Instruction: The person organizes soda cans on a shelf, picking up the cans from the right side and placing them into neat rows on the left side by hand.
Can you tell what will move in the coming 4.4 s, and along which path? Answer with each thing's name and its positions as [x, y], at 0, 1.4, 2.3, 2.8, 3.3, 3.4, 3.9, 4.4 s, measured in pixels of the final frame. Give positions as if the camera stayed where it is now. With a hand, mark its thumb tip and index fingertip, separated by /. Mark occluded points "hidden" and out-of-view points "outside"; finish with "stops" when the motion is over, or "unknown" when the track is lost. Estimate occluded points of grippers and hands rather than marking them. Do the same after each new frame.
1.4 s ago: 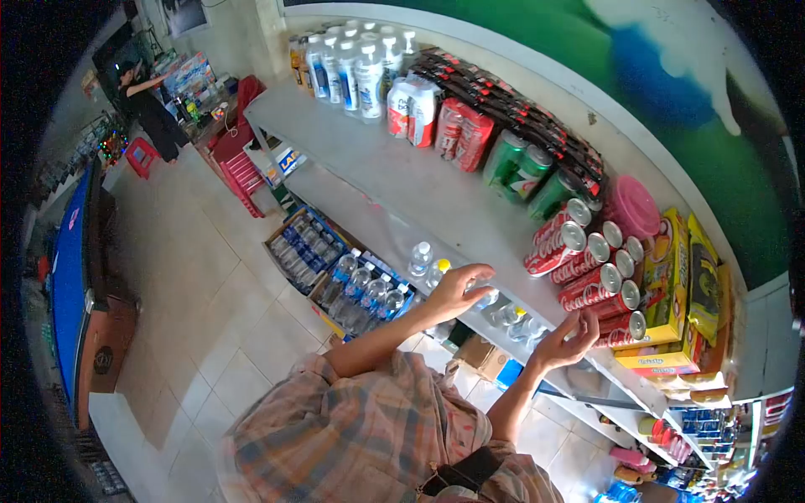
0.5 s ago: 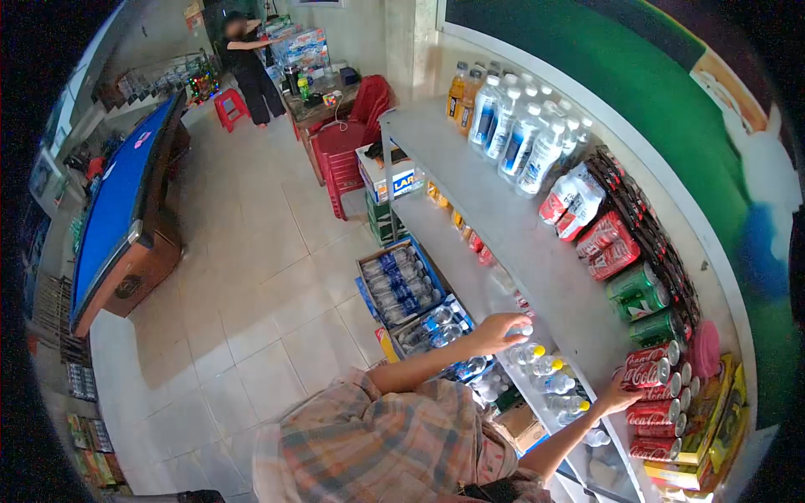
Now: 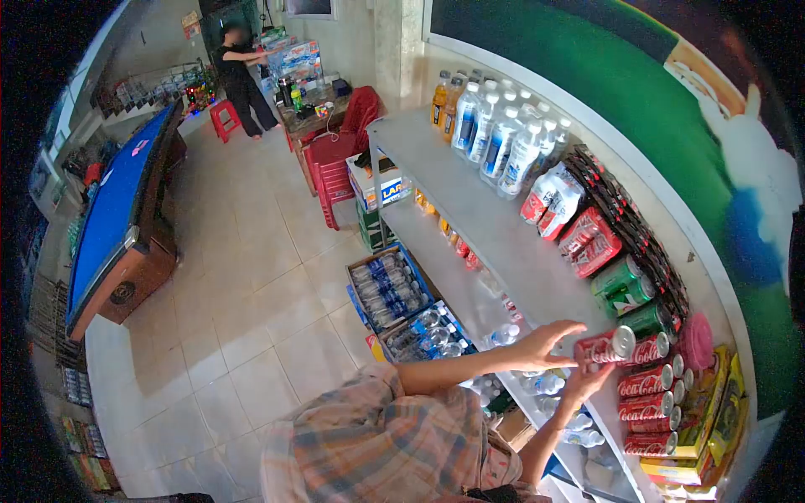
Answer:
red Coca-Cola can: [604, 348] [543, 285] [519, 272] [480, 192] [476, 171] stops
red Coca-Cola can: [645, 350] [645, 350] [637, 345] [588, 287] [499, 192] stops
left hand: [573, 364]/[584, 328] [544, 312]/[539, 276] [528, 293]/[519, 259] [487, 206]/[480, 180] [481, 180]/[479, 155] [480, 180]/[478, 153] [463, 175]/[452, 155] [612, 367]/[624, 346]
right hand: [582, 351]/[609, 348] [619, 378]/[640, 396] [642, 336]/[672, 339] [583, 280]/[616, 274] [490, 181]/[522, 171] [486, 170]/[519, 163] [514, 233]/[544, 221] [636, 406]/[655, 428]

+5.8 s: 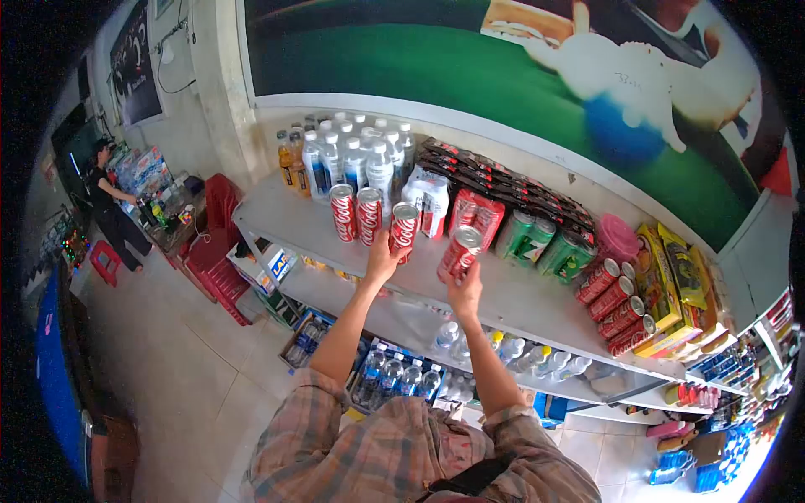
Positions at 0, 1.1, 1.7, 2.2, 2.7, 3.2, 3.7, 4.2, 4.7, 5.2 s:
red Coca-Cola can: [459, 255] [429, 236] stops
red Coca-Cola can: [597, 282] [597, 282] [601, 278] [551, 278] [464, 241] stops
red Coca-Cola can: [620, 318] [620, 318] [623, 318] [621, 318] [545, 277] [489, 246] stops
red Coca-Cola can: [610, 299] [610, 299] [610, 299] [610, 299] [610, 299] [610, 299] [610, 299] [617, 296] [541, 291] [385, 278]
red Coca-Cola can: [631, 336] [631, 336] [631, 336] [631, 336] [631, 336] [631, 336] [641, 332] [631, 336] [601, 314] [520, 260]
left hand: [410, 248]/[394, 232] [504, 302]/[504, 289] [603, 295]/[595, 262] [552, 295]/[547, 271] [473, 254]/[458, 234] [471, 261]/[449, 241] [570, 317]/[571, 297] [619, 311]/[611, 282] [546, 313]/[532, 283] [402, 295]/[379, 274]
right hand: [445, 271]/[467, 259] [611, 316]/[628, 312] [622, 313]/[644, 295] [621, 317]/[640, 298] [544, 277]/[561, 249] [479, 247]/[502, 219] [637, 322]/[656, 330] [615, 339]/[637, 340] [585, 322]/[603, 316] [502, 274]/[523, 265]

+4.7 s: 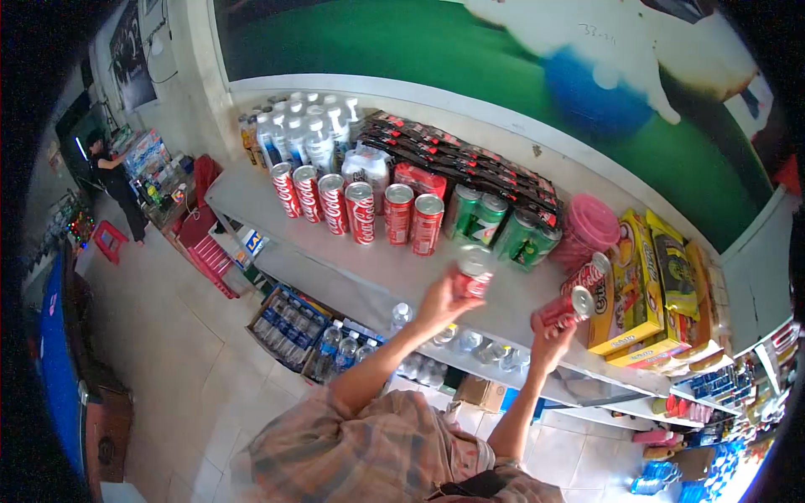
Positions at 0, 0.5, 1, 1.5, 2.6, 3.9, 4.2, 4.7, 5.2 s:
red Coca-Cola can: [472, 278] [306, 255] [308, 249] [305, 267] [160, 298] [215, 151] [242, 131] [264, 129] [256, 127]
red Coca-Cola can: [562, 311] [459, 241] [448, 241] stops
red Coca-Cola can: [586, 275] [586, 275] [586, 275] [586, 278] [278, 257] [221, 172] [229, 158] [238, 150] [231, 147]
left hand: [479, 304]/[465, 268] [320, 273]/[302, 251] [324, 265]/[308, 244] [322, 280]/[300, 261] [168, 311]/[158, 294] [214, 162]/[218, 150] [239, 142]/[246, 128] [259, 141]/[266, 127] [215, 172]/[221, 164]
right hand: [538, 319]/[564, 314] [438, 256]/[464, 246] [525, 267]/[555, 261] [567, 275]/[603, 274] [267, 267]/[279, 249] [212, 183]/[227, 174] [223, 168]/[234, 162] [232, 161]/[243, 156] [250, 202]/[255, 203]

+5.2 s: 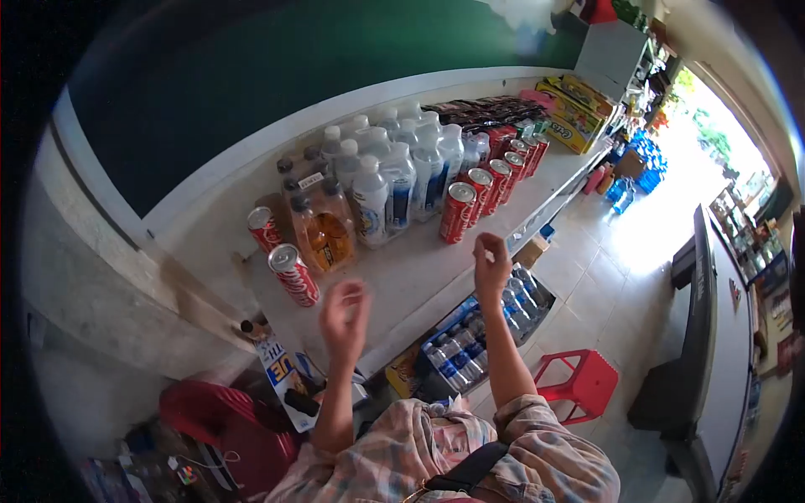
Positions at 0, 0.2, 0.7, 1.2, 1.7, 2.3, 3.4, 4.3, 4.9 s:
red Coca-Cola can: [457, 214] [457, 214] [437, 232] [331, 302] [326, 295] [335, 291] stops
red Coca-Cola can: [475, 197] [475, 197] [475, 199] [462, 203] [364, 262] [368, 267] stops
red Coca-Cola can: [494, 186] [494, 186] [494, 186] [494, 186] [494, 186] [494, 186] [448, 217] [397, 242] [397, 244]
red Coca-Cola can: [509, 177] [509, 177] [509, 177] [509, 177] [509, 177] [509, 177] [501, 177] [489, 192] [431, 228]
left hand: [365, 299]/[354, 283] [471, 250]/[439, 218] [461, 248]/[424, 226] [359, 303]/[316, 297] [351, 311]/[319, 300] [355, 314]/[329, 313] [467, 229]/[439, 216] [419, 251]/[384, 255] [417, 253]/[380, 253]
right hand: [479, 242]/[483, 236] [506, 222]/[509, 214] [478, 197]/[495, 164] [454, 218]/[469, 199] [357, 291]/[371, 258] [443, 251]/[459, 218] [495, 197]/[510, 179] [479, 215]/[487, 196] [431, 259]/[437, 227]

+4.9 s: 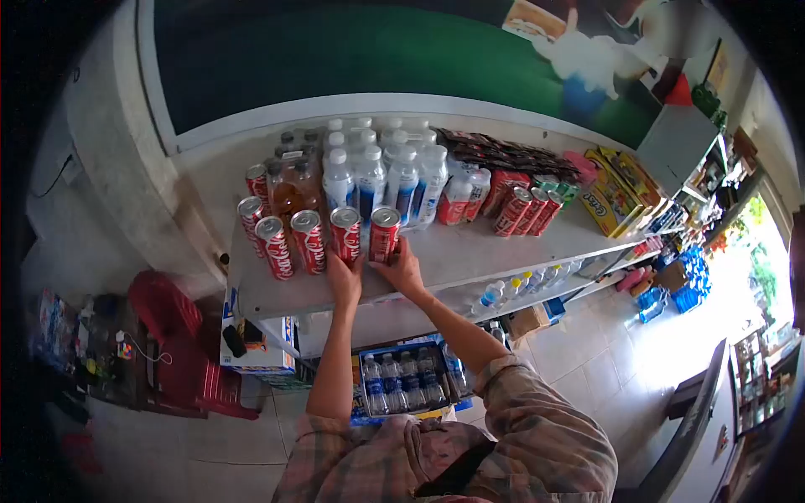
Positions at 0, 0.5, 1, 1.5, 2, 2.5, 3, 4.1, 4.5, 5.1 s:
red Coca-Cola can: [512, 213] [512, 213] [519, 211] [489, 213] [422, 231] [418, 235] stops
red Coca-Cola can: [530, 211] [530, 211] [534, 213] [535, 214] [534, 214] [510, 217] [455, 235] [467, 232] [467, 232] [450, 231]
red Coca-Cola can: [546, 215] [546, 215] [546, 215] [546, 215] [546, 215] [546, 215] [546, 215] [547, 212] [511, 227] [497, 228]
left hand: [362, 253]/[330, 239] [363, 274]/[336, 268] [527, 229]/[504, 208] [501, 229]/[481, 213] [441, 242]/[415, 234] [435, 250]/[407, 241] [429, 251]/[396, 237] [503, 264]/[484, 262] [478, 256]/[459, 253] [456, 248]/[437, 247]
right hand: [372, 264]/[393, 238] [530, 259]/[537, 249] [535, 214]/[541, 181] [535, 215]/[540, 189] [534, 213]/[540, 189] [511, 219]/[513, 189] [451, 238]/[454, 202] [540, 224]/[543, 208] [510, 245]/[510, 220] unknown

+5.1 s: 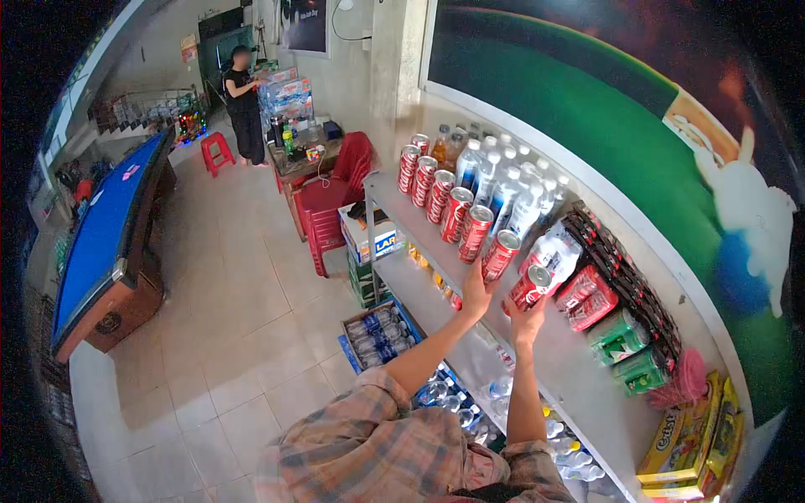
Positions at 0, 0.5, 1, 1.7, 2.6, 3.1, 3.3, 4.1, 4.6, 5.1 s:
red Coca-Cola can: [537, 298] [528, 287] stops
red Coca-Cola can: [420, 146] [420, 146] [420, 146] [423, 147] [481, 315] [541, 374] [551, 383] [566, 364] [568, 323] [556, 314]
left hand: [496, 279]/[479, 255] [502, 285]/[484, 259] [427, 169]/[420, 160] [427, 152]/[425, 145] [492, 322]/[500, 275] [553, 390]/[564, 349] [561, 400]/[576, 358] [561, 379]/[569, 341] [525, 314]/[512, 283] [527, 310]/[517, 281]

